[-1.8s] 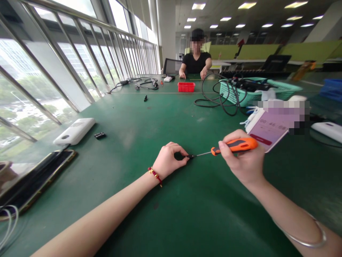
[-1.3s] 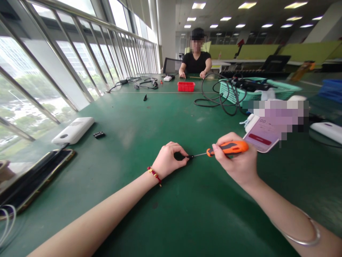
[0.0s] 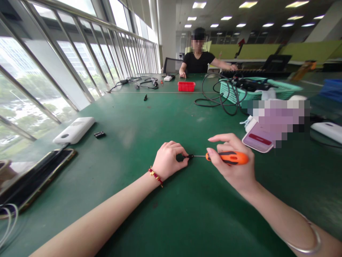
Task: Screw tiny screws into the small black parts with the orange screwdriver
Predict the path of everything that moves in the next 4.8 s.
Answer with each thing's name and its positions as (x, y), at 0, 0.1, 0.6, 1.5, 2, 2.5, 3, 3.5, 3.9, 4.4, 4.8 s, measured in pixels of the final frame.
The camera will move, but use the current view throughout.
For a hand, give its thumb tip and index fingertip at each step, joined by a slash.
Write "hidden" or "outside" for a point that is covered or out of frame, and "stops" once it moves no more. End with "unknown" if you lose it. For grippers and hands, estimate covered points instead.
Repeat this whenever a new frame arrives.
orange screwdriver: (224, 158) (224, 155) (225, 160) (219, 158) (219, 160) (219, 160) (219, 160) (207, 154) (214, 149) (218, 145) (218, 151)
right hand: (208, 151)/(212, 144) (210, 151)/(213, 141) (208, 152)/(211, 145) (207, 153)/(214, 138) (206, 155)/(210, 148) (205, 156)/(211, 140) (204, 156)/(211, 140) (204, 158)/(213, 135) (207, 155)/(216, 133) (208, 151)/(220, 129) (209, 151)/(214, 136)

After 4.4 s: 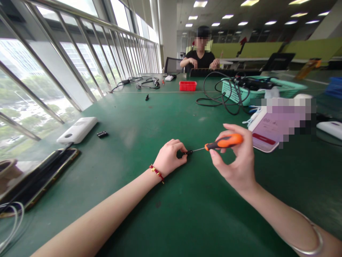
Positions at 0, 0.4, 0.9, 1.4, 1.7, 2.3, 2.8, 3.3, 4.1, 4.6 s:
orange screwdriver: (221, 144) (221, 151) (219, 150) (223, 156) (222, 158) (224, 158) (220, 158) (217, 161) (213, 163) (213, 162)
right hand: (210, 151)/(223, 128) (211, 151)/(217, 136) (211, 152)/(216, 136) (210, 152)/(212, 141) (207, 153)/(214, 137) (210, 153)/(212, 142) (208, 153)/(210, 150) (206, 157)/(211, 162) (201, 160)/(203, 151) (202, 159)/(204, 150)

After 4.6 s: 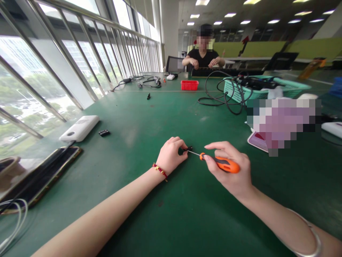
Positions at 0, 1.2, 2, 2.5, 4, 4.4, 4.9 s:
orange screwdriver: (216, 161) (214, 162) (214, 164) (215, 164) (206, 149) stops
right hand: (205, 158)/(207, 149) (203, 162)/(207, 144) (203, 164)/(210, 139) (203, 163)/(208, 144) (199, 154)/(197, 147) (198, 155)/(197, 152) (198, 154)/(197, 152)

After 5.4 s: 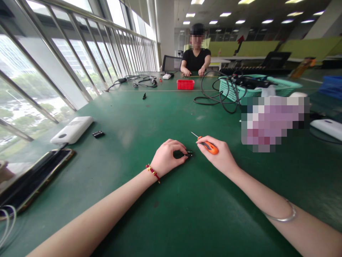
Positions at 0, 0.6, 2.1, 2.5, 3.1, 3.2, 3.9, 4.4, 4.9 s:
orange screwdriver: (207, 145) (205, 146) (203, 150) (203, 150) (202, 150) (202, 150) (201, 151) stops
small black plastic part: (189, 154) (135, 144) (118, 147) (118, 147) (119, 147) (124, 147) (191, 153) stops
left hand: (187, 157)/(187, 156) (135, 148)/(134, 146) (117, 149)/(114, 146) (117, 149)/(115, 147) (119, 148)/(117, 147) (125, 148)/(123, 147) (190, 156)/(190, 156) stops
right hand: (199, 146)/(197, 145) (198, 150)/(195, 148) (196, 153)/(193, 151) (196, 154)/(193, 151) (195, 154)/(192, 152) (195, 153)/(192, 151) (195, 156)/(193, 153) stops

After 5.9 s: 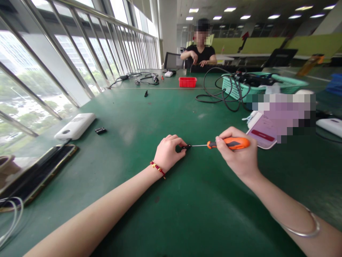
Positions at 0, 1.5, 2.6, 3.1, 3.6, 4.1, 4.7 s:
orange screwdriver: (226, 143) (218, 142) (222, 150) stops
right hand: (216, 138)/(221, 147) (210, 146)/(216, 131) (213, 143)/(216, 151) stops

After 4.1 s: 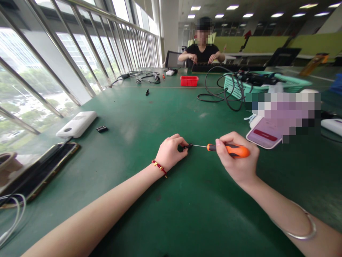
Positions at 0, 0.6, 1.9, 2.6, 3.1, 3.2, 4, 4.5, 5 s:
orange screwdriver: (226, 149) (225, 149) (226, 150) (230, 148) (227, 148) (229, 148) (210, 148) stops
right hand: (216, 142)/(219, 149) (215, 142)/(219, 149) (219, 142)/(221, 151) (223, 139)/(224, 148) (220, 140)/(222, 149) (223, 139)/(224, 148) (199, 147)/(198, 148) (202, 146)/(200, 149) (200, 146)/(197, 148)

